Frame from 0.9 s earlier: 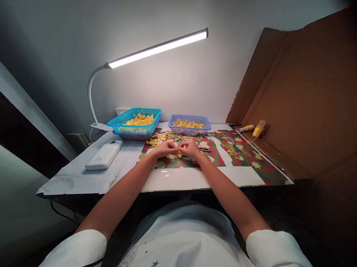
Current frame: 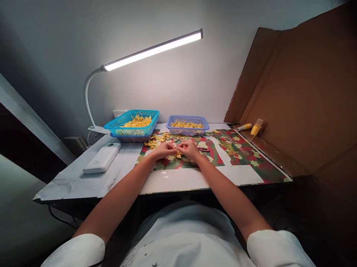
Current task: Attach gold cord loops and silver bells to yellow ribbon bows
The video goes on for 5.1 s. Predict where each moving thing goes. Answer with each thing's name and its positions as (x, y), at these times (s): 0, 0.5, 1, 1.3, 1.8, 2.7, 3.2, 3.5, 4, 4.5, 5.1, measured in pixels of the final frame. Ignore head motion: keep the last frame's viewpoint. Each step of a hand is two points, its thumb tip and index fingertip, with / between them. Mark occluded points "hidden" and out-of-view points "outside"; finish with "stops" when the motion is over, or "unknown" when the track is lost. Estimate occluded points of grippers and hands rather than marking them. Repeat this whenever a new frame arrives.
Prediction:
right hand: (178, 148)/(177, 150) (178, 149)/(178, 152) (178, 149)/(179, 153) (178, 149)/(179, 153) (178, 149)/(179, 153) (179, 147)/(180, 150) (180, 147)/(180, 150) (179, 146)/(179, 149) (180, 145)/(180, 148) (180, 145)/(181, 148) (183, 142)/(182, 145)

